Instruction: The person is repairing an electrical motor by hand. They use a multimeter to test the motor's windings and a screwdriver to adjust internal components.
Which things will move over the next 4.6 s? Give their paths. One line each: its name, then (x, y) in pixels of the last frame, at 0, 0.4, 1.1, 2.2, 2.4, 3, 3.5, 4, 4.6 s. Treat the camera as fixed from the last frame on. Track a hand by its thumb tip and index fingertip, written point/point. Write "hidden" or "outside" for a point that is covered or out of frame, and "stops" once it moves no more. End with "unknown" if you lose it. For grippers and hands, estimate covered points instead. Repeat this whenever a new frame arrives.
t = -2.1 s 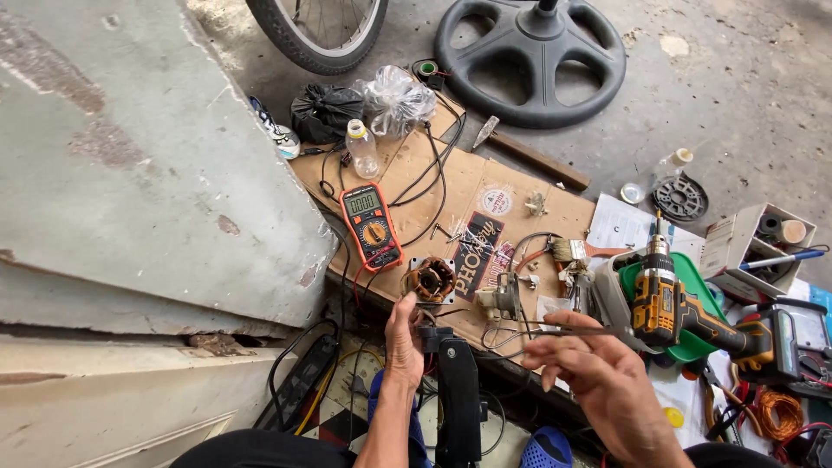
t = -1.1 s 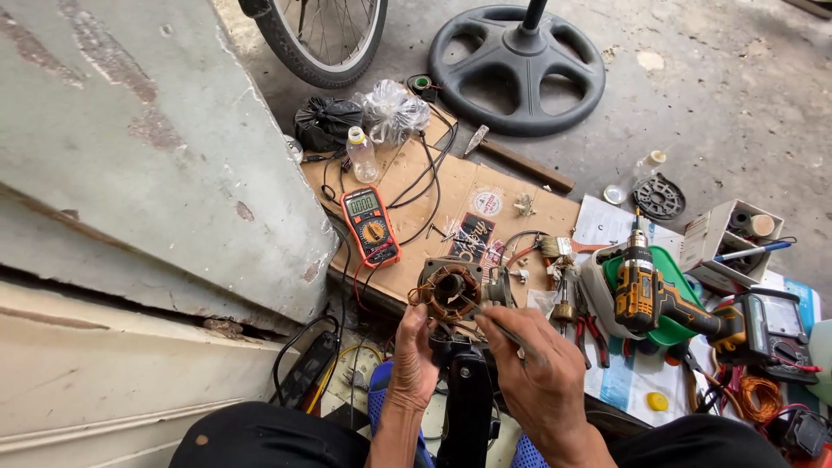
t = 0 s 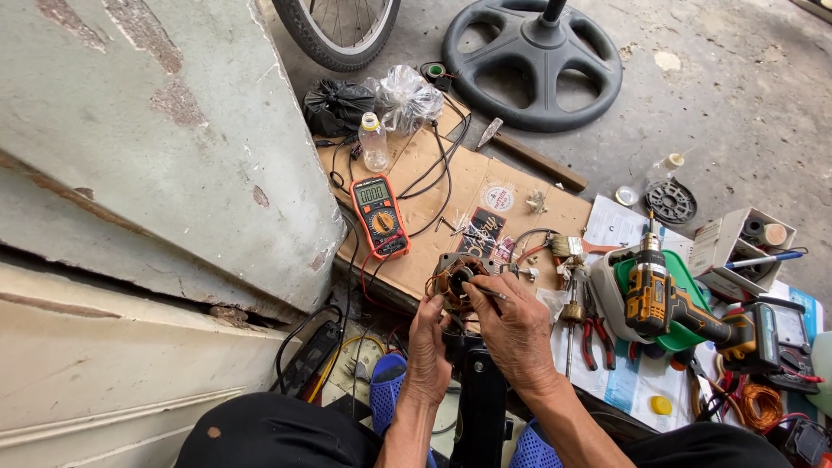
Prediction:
motor stator with copper windings: (462, 281) (453, 263) (457, 279) (388, 278) (383, 271) (399, 273) (440, 261) (448, 263) (448, 274)
metal tweezers: (486, 290) (495, 275) (578, 389) (563, 328) (568, 342) stops
black plastic fan neck bracket: (480, 394) (477, 347) (481, 364) (468, 377) (469, 366) (450, 341) (478, 335) (467, 355) (461, 374)
left hand: (439, 299)/(443, 281) (433, 277)/(442, 268) (432, 290)/(442, 283) (373, 293)/(393, 287) (370, 288)/(388, 280) (380, 287)/(394, 282) (427, 269)/(422, 265) (441, 271)/(423, 263) (440, 286)/(425, 274)
right hand: (468, 285)/(471, 282) (475, 270)/(478, 259) (571, 351)/(572, 363) (568, 334)/(577, 323) (488, 326)/(488, 311) (438, 280)/(444, 284) (551, 268)/(556, 254) (684, 344)/(684, 314) (684, 332)/(682, 317)

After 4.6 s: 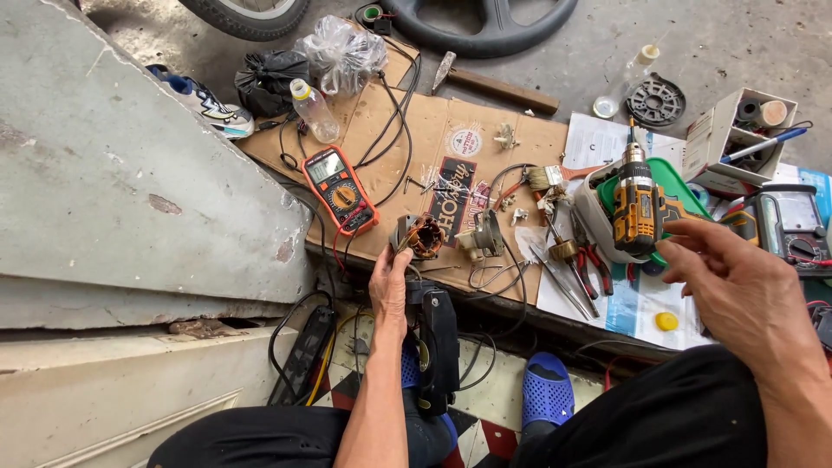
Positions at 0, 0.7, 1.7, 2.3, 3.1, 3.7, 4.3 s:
black plastic fan neck bracket: (435, 341) (433, 312) stops
small clear plastic bag: (530, 242) (530, 242) (530, 242) (542, 212) (462, 338) (473, 326) (479, 330)
left hand: (407, 252)/(396, 241) (396, 257)/(380, 251) (467, 323)/(448, 291) (457, 308)/(476, 304) (465, 316)/(456, 329) (473, 321)/(475, 315) (475, 327)/(484, 333)
right hand: (665, 248)/(664, 231) (636, 242)/(636, 221) (551, 258)/(553, 256) (552, 213)/(549, 215) (487, 329)/(469, 330) (489, 327)/(479, 319) (486, 337)/(481, 312)

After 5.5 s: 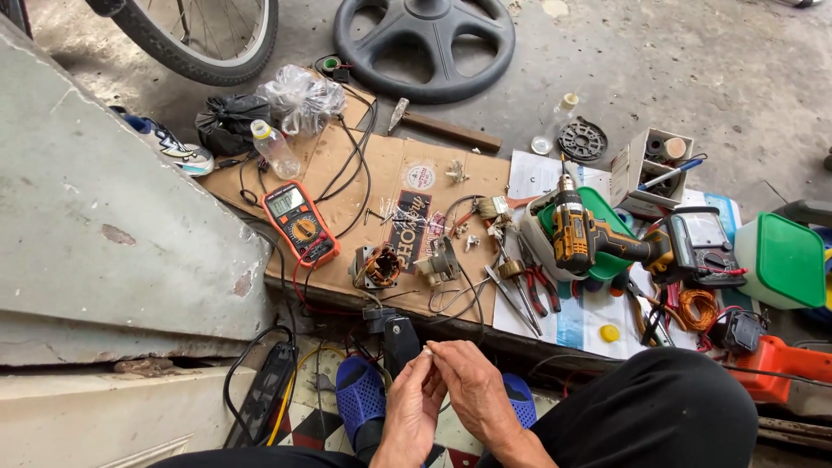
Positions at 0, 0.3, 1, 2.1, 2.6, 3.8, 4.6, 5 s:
metal motor end cover with gearbox: (437, 264) (437, 264) (437, 264) (418, 361) (415, 364) (418, 364) (407, 357) (444, 298)
left hand: (427, 353)/(432, 351) (426, 356)/(444, 354) (458, 293)/(442, 233) (453, 397)/(391, 333) (449, 399)/(384, 335) (447, 404)/(388, 342) (416, 369)/(382, 344) (408, 324)/(391, 315)
right hand: (436, 360)/(428, 343) (433, 360)/(423, 352) (515, 283)/(538, 249) (454, 342)/(433, 349) (451, 344)/(428, 360) (453, 346)/(431, 348) (450, 339)/(425, 345) (471, 288)/(463, 292)

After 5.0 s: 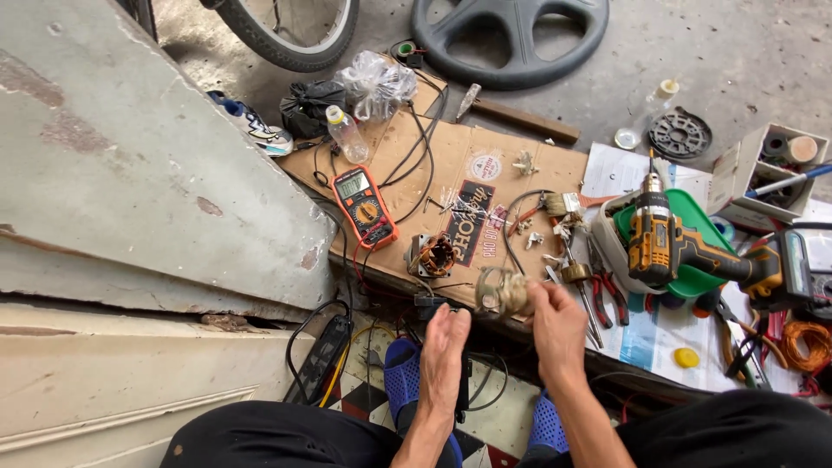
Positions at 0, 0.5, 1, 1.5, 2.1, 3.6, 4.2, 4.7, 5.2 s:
motor stator with copper windings: (432, 256) (432, 256) (429, 255) (435, 258) (456, 292) (542, 379) (537, 381) (506, 371) (505, 372)
metal motor end cover with gearbox: (502, 292) (523, 280) stops
black plastic fan neck bracket: (459, 371) (459, 371) (459, 371) (445, 342) (431, 366) hidden hidden (466, 435) (465, 435)
left hand: (462, 314)/(446, 303) (397, 314)/(397, 304) (404, 288)/(409, 279) (432, 290)/(420, 276) (441, 301)/(450, 267) (539, 427)/(529, 341) (533, 429)/(531, 344) (510, 415)/(504, 336) (509, 419)/(502, 336)
right hand: (531, 286)/(522, 289) (504, 248)/(503, 234) (430, 287)/(432, 225) (445, 284)/(440, 235) (476, 323)/(465, 269) (553, 418)/(551, 342) (548, 418)/(552, 345) (514, 404)/(522, 337) (515, 403)/(522, 338)

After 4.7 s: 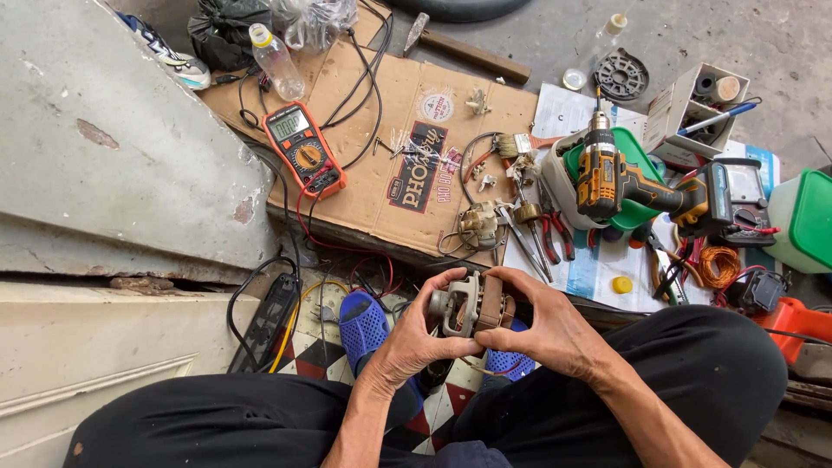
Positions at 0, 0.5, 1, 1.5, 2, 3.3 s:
motor stator with copper windings: (472, 306) (471, 306) (475, 298) (486, 285) (494, 279) (491, 261)
black plastic fan neck bracket: (435, 371) (434, 371) (438, 362) (435, 346) (456, 313) (456, 317)
left hand: (479, 346)/(468, 272) (479, 349)/(466, 273) (472, 329)/(460, 266) (433, 295)/(444, 280) (471, 311)/(465, 294) (462, 309)/(456, 275)
right hand: (482, 335)/(484, 272) (482, 335)/(484, 274) (480, 335)/(494, 271) (494, 308)/(509, 261) (498, 292)/(515, 256) (487, 274)/(515, 236)

